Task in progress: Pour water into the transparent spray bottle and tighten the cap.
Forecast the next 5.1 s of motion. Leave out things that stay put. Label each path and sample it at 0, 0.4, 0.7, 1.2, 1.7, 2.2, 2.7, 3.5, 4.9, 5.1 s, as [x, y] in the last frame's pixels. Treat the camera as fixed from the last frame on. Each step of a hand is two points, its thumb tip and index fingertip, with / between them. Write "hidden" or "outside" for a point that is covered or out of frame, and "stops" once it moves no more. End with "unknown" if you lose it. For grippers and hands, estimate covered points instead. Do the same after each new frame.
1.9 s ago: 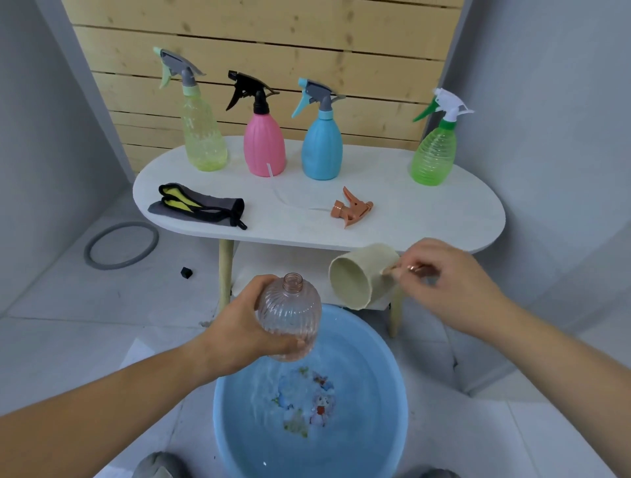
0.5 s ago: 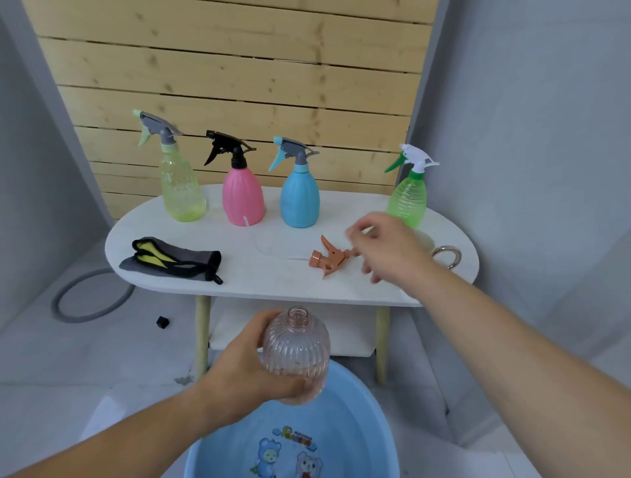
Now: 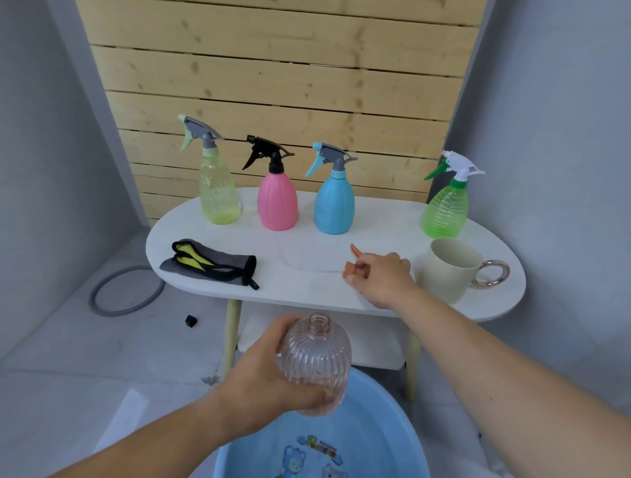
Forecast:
transparent ribbed bottle: [315, 363] [314, 355] [314, 351] [318, 352] [319, 357] [327, 350] [329, 352] [336, 273] [341, 253] [342, 254]
orange spray head: [356, 264] [371, 231] [426, 190] [406, 169] [369, 187] [328, 269] [327, 269] [343, 211] [343, 201] [346, 200]
left hand: [329, 400]/[314, 329] [327, 387]/[312, 317] [328, 381]/[310, 317] [333, 381]/[315, 317] [335, 387]/[316, 320] [339, 379]/[323, 314] [344, 379]/[326, 312] [359, 291]/[325, 245] [363, 270]/[329, 228] [364, 271]/[330, 226]
right hand: [347, 270]/[352, 267] [363, 249]/[367, 231] [421, 200]/[407, 181] [411, 194]/[380, 170] [383, 219]/[348, 193] [331, 294]/[306, 231] [345, 297]/[311, 236] [343, 238]/[332, 187] [353, 228]/[344, 185] [355, 228]/[345, 183]

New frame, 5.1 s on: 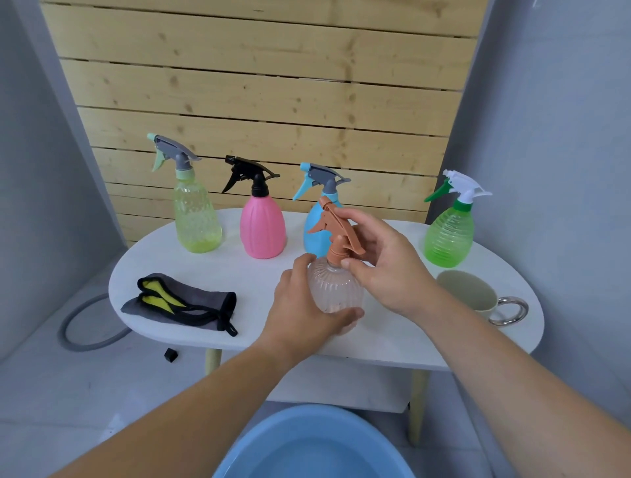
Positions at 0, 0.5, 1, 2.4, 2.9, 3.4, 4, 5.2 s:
orange spray head: [338, 231] [334, 230] [338, 230] [346, 229] [347, 230] stops
left hand: [361, 314]/[321, 258] [361, 315]/[320, 262] [354, 321]/[322, 255] [359, 315]/[321, 255] [361, 318]/[325, 247] [367, 312]/[320, 247] [353, 316]/[323, 248] [368, 317]/[336, 260]
right hand: [349, 263]/[336, 211] [337, 259]/[331, 212] [336, 259]/[334, 212] [343, 259]/[342, 211] [343, 262]/[343, 213] [343, 263]/[343, 213] [340, 260]/[343, 214] [349, 261]/[353, 217]

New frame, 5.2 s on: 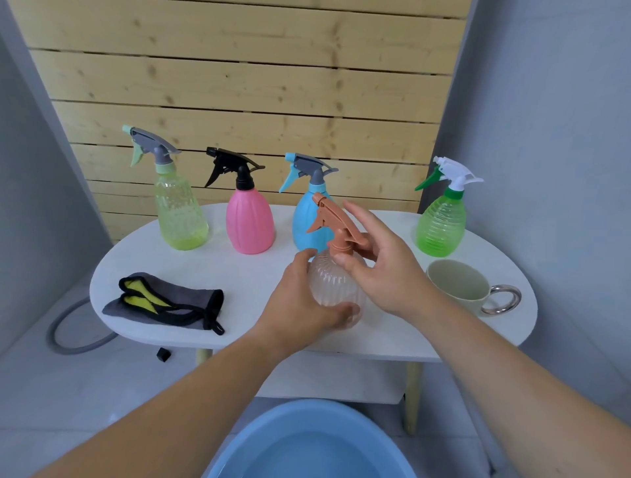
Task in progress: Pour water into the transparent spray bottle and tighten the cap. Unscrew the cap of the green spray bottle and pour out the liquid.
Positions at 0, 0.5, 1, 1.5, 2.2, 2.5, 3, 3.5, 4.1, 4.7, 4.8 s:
transparent ribbed bottle: [336, 287] [336, 286] [336, 288] [372, 248] [384, 226] stops
orange spray head: [337, 223] [334, 222] [336, 223] [374, 193] [384, 179] stops
green ribbed bottle: [441, 227] [441, 227] [441, 227] [441, 227] [441, 227] [441, 227] [455, 218] [518, 162] [352, 416] [344, 433] [345, 437]
white and green spray head: [452, 174] [452, 174] [452, 174] [452, 174] [452, 174] [452, 174] [453, 174] [519, 94] [416, 252] [392, 269] [391, 268]
left hand: [358, 310]/[324, 253] [358, 310]/[328, 256] [332, 313]/[329, 262] [386, 264]/[363, 225] [401, 238]/[370, 207] [398, 236]/[364, 217] [405, 239]/[399, 239] [465, 274]/[409, 187] [303, 351]/[342, 361] [340, 376]/[353, 344] [341, 360]/[365, 358]
right hand: [337, 254]/[340, 207] [332, 254]/[334, 239] [334, 254]/[338, 246] [374, 216]/[375, 219] [394, 196]/[390, 208] [429, 195]/[431, 208] [442, 187]/[447, 185] [475, 121]/[469, 141] [398, 282]/[373, 268] [380, 297]/[364, 290] [375, 299]/[369, 289]

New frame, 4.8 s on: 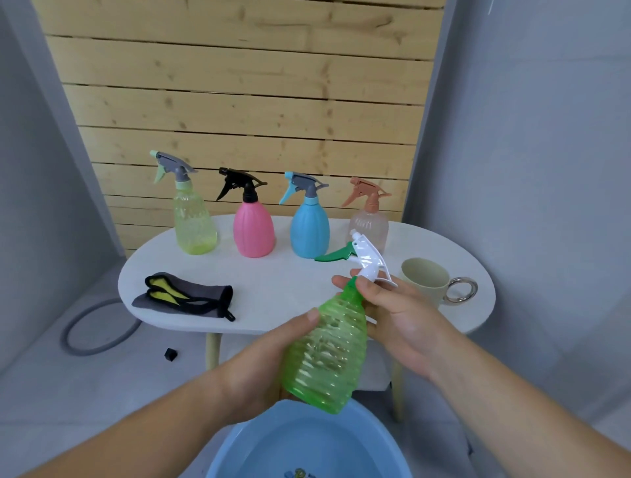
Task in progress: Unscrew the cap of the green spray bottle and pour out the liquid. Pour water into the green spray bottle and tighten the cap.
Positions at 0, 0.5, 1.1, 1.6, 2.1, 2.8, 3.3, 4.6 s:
cream mug with metal ring handle: [424, 280] [424, 280] [424, 280] [424, 280] [424, 280] [411, 308] [360, 426] [333, 474]
green ribbed bottle: [327, 351] [300, 351] [271, 364] [276, 365] [306, 357] [347, 380] [310, 463] outside
white and green spray head: [365, 258] [405, 225] [353, 282] [341, 288] [344, 293] stops
left hand: [328, 322]/[348, 328] [313, 349]/[310, 329] [291, 361]/[289, 339] [297, 365]/[291, 343] [321, 361]/[315, 334] [350, 387]/[341, 347] [321, 474]/[309, 418] outside/[278, 471]
right hand: [354, 281]/[350, 275] [384, 241]/[388, 232] [330, 291]/[344, 290] [331, 285]/[358, 286] [431, 241]/[432, 243] [455, 315]/[456, 331] [396, 419]/[398, 431] [346, 457]/outside

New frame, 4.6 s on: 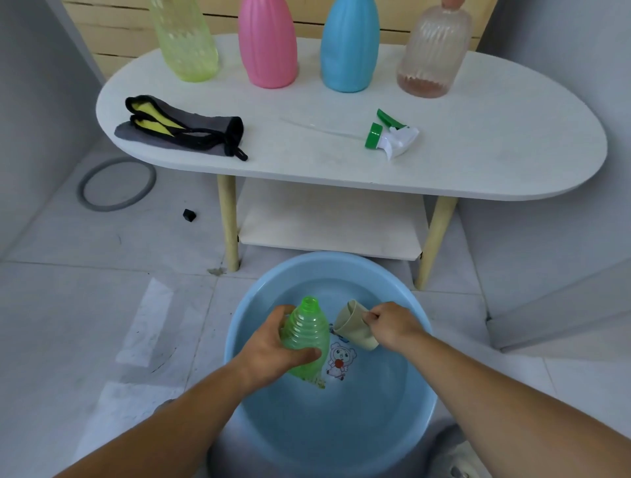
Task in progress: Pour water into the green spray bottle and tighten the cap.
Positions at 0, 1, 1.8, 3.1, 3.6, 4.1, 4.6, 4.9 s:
cream mug with metal ring handle: [356, 325] [368, 275] [399, 236] [406, 216] [399, 208] [373, 215] [369, 279] [367, 328]
green ribbed bottle: [306, 338] [306, 313] [321, 311] [322, 312] [325, 316] [324, 315] [308, 313] [311, 321]
left hand: [318, 357]/[301, 318] [316, 337]/[302, 286] [342, 345]/[318, 272] [343, 343]/[318, 276] [346, 344]/[320, 278] [347, 346]/[319, 279] [326, 335]/[304, 284] [330, 345]/[308, 294]
right hand: [369, 313]/[379, 330] [428, 268]/[420, 291] [458, 238]/[466, 276] [464, 244]/[452, 254] [463, 247]/[453, 253] [439, 263]/[437, 262] [404, 269]/[404, 295] [386, 316]/[384, 327]

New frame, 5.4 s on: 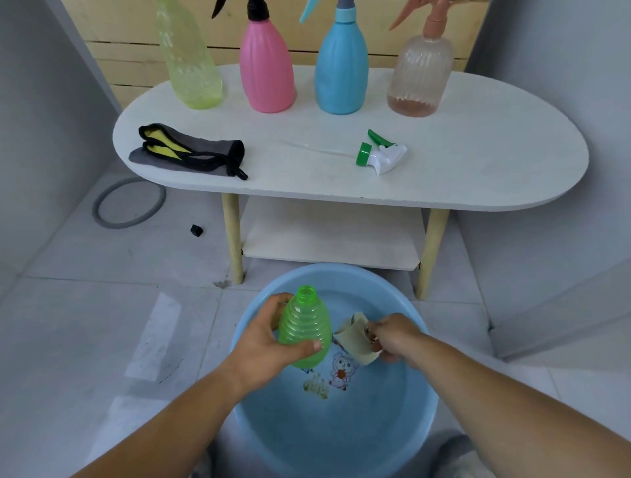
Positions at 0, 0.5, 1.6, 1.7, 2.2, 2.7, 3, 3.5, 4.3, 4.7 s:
cream mug with metal ring handle: [358, 339] [353, 334] [342, 258] [344, 255] [354, 249] [358, 244] [360, 241] [359, 240] [355, 237] [349, 233]
left hand: [320, 348]/[303, 305] [314, 350]/[299, 307] [318, 342]/[301, 285] [321, 342]/[304, 284] [328, 340]/[311, 284] [328, 343]/[309, 286] [330, 344]/[311, 286] [331, 345]/[311, 288] stops
right hand: [370, 324]/[371, 339] [365, 318]/[366, 333] [414, 269]/[404, 296] [415, 266]/[406, 293] [420, 258]/[410, 276] [423, 255]/[415, 274] [423, 252]/[416, 269] [424, 254]/[415, 267] [416, 264]/[411, 272] [413, 264]/[412, 273]

